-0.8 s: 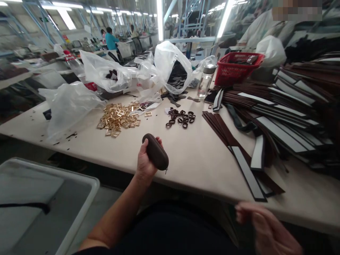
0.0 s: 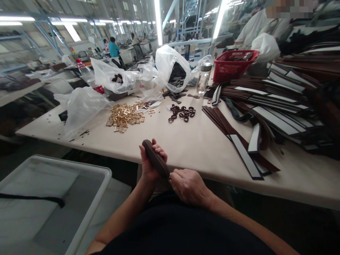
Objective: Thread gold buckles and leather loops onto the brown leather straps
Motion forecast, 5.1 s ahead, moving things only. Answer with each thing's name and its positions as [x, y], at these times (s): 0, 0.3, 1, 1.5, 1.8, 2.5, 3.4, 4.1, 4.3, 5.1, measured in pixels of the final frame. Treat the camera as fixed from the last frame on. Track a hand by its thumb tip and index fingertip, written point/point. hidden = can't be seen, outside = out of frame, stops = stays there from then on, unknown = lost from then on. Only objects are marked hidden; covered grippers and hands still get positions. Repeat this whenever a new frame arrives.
dark brown zippered glasses case: [156, 159] [160, 160] [178, 152] [175, 149] [176, 147] [188, 113] [184, 123] [184, 126] stops
thin-framed eyeglasses: hidden hidden hidden hidden hidden hidden [183, 126] [182, 129] [183, 130] [183, 136]
left hand: [142, 143]/[153, 140] [150, 142]/[156, 145] [182, 159]/[169, 141] [178, 160]/[173, 142] [176, 162]/[179, 143] [189, 115]/[190, 111] [183, 115]/[185, 123] [184, 117]/[186, 123] [186, 116]/[187, 122] [186, 121]/[188, 122]
right hand: [170, 179]/[173, 185] [174, 178]/[178, 185] [182, 157]/[185, 161] [189, 144]/[192, 149] [189, 133]/[195, 143] [196, 107]/[192, 112] [193, 116]/[193, 112] [189, 126]/[186, 128] [190, 128]/[187, 130] [190, 135]/[189, 134]

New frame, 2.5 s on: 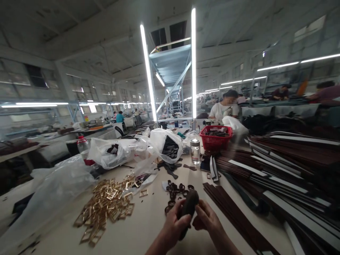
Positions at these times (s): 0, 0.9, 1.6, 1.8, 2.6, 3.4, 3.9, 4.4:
dark brown zippered glasses case: [188, 210] [185, 225] [185, 231] [187, 232] [188, 237] [157, 192] [145, 174] [145, 174]
thin-framed eyeglasses: hidden [184, 234] [184, 240] [185, 242] outside [211, 194] [201, 207] outside
left hand: [190, 216]/[190, 201] [181, 212]/[186, 222] [184, 214]/[187, 223] [186, 215]/[189, 223] [188, 224]/[191, 222] [167, 164]/[164, 157] [189, 227]/[192, 225] outside
right hand: [196, 203]/[192, 204] [194, 212]/[193, 204] [192, 232]/[189, 234] [195, 235]/[191, 239] outside [213, 196]/[209, 197] [207, 208]/[201, 208] outside

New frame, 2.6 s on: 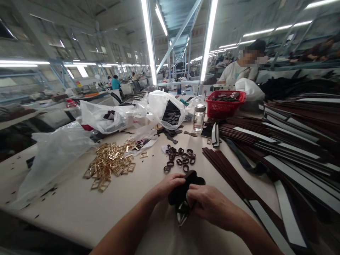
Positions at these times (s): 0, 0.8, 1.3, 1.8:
dark brown zippered glasses case: [185, 190] [157, 155] [145, 139] [145, 139]
thin-framed eyeglasses: [184, 211] [216, 159] [204, 170] [184, 231]
left hand: [186, 182]/[188, 179] [168, 129]/[165, 122] [189, 186]/[191, 183] [158, 239]/[162, 238]
right hand: [194, 208]/[192, 209] [219, 160]/[213, 161] [212, 172]/[203, 171] [215, 243]/[203, 232]

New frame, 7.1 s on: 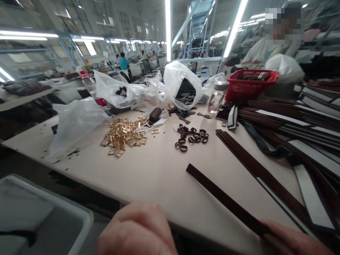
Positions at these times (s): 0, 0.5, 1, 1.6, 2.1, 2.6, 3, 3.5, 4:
brown leather strap: hidden [262, 209] [260, 209] [276, 235] [293, 247] [301, 254] [308, 254] [304, 248] [300, 247]

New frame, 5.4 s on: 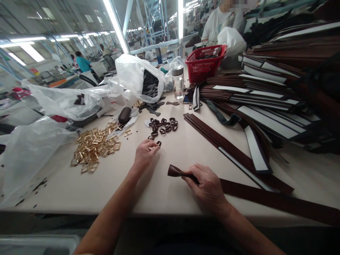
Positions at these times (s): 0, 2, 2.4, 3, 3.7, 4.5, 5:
brown leather strap: [244, 193] [193, 215] [204, 196] [206, 199] [214, 220] [234, 235] [226, 230]
gold buckle: [127, 132] [127, 132] [127, 133] [130, 133] [158, 163] [171, 177] [174, 178]
left hand: [159, 147]/[159, 149] [170, 197]/[172, 194] [127, 134]/[125, 139] [129, 134]/[129, 135] [153, 160]/[152, 160] [172, 180]/[167, 178] [171, 181]/[166, 180]

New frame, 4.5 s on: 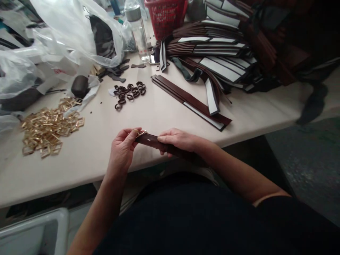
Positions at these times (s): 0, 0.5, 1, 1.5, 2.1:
brown leather strap: [189, 156] [183, 154] [177, 156] [174, 157] [172, 151]
gold buckle: [141, 133] [143, 132] [152, 140] [148, 140] [137, 137]
left hand: [137, 130]/[135, 132] [136, 131]/[134, 135] [150, 141]/[151, 142] [150, 138]/[138, 128] [147, 139]/[145, 138]
right hand: [156, 140]/[158, 148] [160, 141]/[164, 153] [156, 141]/[156, 150] [154, 141]/[156, 149] [151, 146]/[154, 151]

